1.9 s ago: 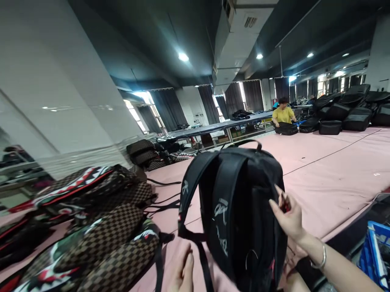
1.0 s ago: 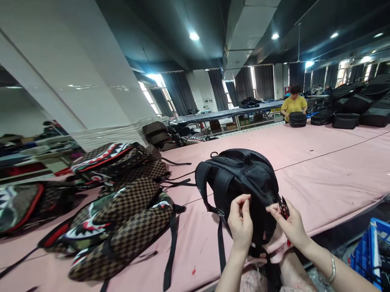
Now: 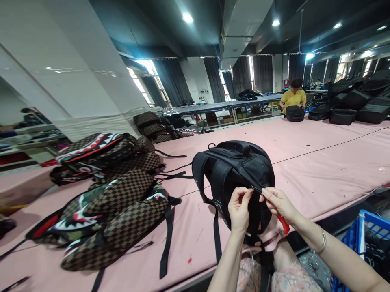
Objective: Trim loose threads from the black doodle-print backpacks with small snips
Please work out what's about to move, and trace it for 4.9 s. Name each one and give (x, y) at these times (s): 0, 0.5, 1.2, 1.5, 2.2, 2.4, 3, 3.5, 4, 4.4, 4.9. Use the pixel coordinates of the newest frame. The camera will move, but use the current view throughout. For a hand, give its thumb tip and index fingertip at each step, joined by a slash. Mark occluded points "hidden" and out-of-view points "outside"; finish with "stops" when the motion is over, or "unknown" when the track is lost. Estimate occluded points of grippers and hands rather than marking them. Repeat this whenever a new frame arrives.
black doodle-print backpack: (241, 183) (241, 183) (242, 191) (244, 191) (241, 191) (237, 185) (241, 202) (240, 204) (242, 208) (245, 208) (247, 208)
small red-handled thread snips: (280, 217) (278, 214) (270, 173) (265, 172) (259, 190) (276, 167) (275, 170) (269, 176) (267, 175) (267, 168) (267, 174)
left hand: (250, 192)/(249, 194) (249, 194)/(251, 198) (243, 156)/(242, 159) (242, 156)/(243, 159) (194, 160)/(198, 168) (219, 191)/(222, 187) (231, 201)/(238, 194) (231, 177)/(231, 171) (223, 174)/(226, 179) (236, 182)/(237, 173) (243, 178)/(245, 182)
right hand: (263, 190)/(262, 201) (262, 187)/(262, 197) (261, 169)/(261, 170) (257, 168)/(256, 169) (255, 190)/(258, 179) (269, 163)/(273, 162) (267, 169)/(264, 163) (267, 180)/(258, 170) (266, 175)/(255, 171) (265, 172)/(265, 176) (266, 179)/(268, 172)

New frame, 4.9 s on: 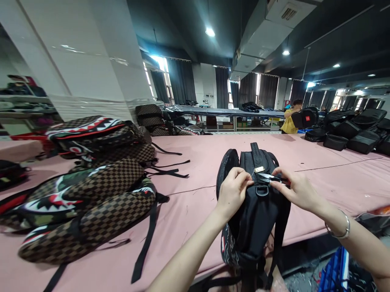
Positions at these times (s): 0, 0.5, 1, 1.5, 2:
small red-handled thread snips: (273, 178) (273, 182) (270, 179) (270, 178) (258, 181)
left hand: (250, 180)/(252, 183) (249, 179)/(248, 186) (247, 178)/(246, 185) (246, 177)/(245, 183) (236, 177)/(232, 182)
right hand: (272, 183)/(273, 177) (268, 186)/(270, 184) (267, 184)/(268, 181) (266, 183)/(267, 182) (257, 185)/(258, 181)

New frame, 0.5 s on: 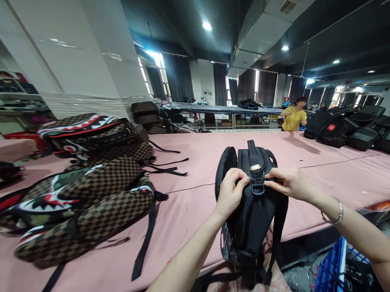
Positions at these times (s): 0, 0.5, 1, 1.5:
small red-handled thread snips: (271, 180) (269, 177) (269, 176) (257, 179)
left hand: (247, 177)/(246, 184) (246, 176)/(244, 183) (244, 175)/(243, 181) (234, 175)/(230, 180)
right hand: (267, 184)/(269, 182) (265, 182)/(266, 180) (264, 181)/(266, 180) (255, 183)/(256, 179)

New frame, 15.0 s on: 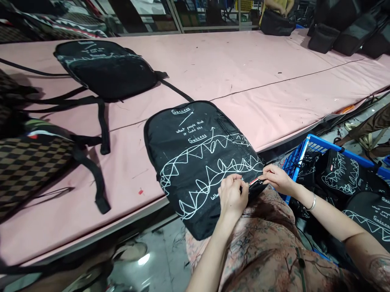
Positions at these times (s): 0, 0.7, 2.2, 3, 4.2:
black doodle-print backpack: (200, 164) (200, 165) (204, 166) (199, 166) (200, 173)
small red-handled thread snips: (262, 181) (266, 199) (275, 166) (267, 169) (264, 173)
left hand: (245, 184)/(246, 189) (244, 184)/(246, 191) (265, 203)/(266, 207) (261, 202)/(264, 208) (258, 207)/(260, 213)
right hand: (264, 181)/(259, 179) (262, 201)/(261, 193) (273, 172)/(271, 171) (264, 178)/(263, 176) (258, 180)/(259, 178)

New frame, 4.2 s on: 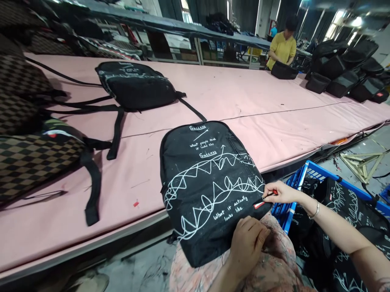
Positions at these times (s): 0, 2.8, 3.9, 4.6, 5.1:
black doodle-print backpack: (210, 188) (240, 171) (244, 170) stops
small red-handled thread snips: (271, 194) (265, 191) (231, 204) (237, 194) (233, 195)
left hand: (265, 230)/(267, 237) (186, 232)/(190, 229) (213, 204)/(212, 191) (208, 195)/(210, 199) (213, 195)/(215, 198)
right hand: (265, 201)/(265, 199) (264, 188)/(262, 180) (218, 210)/(217, 203) (241, 195)/(237, 194) (238, 195)/(234, 190)

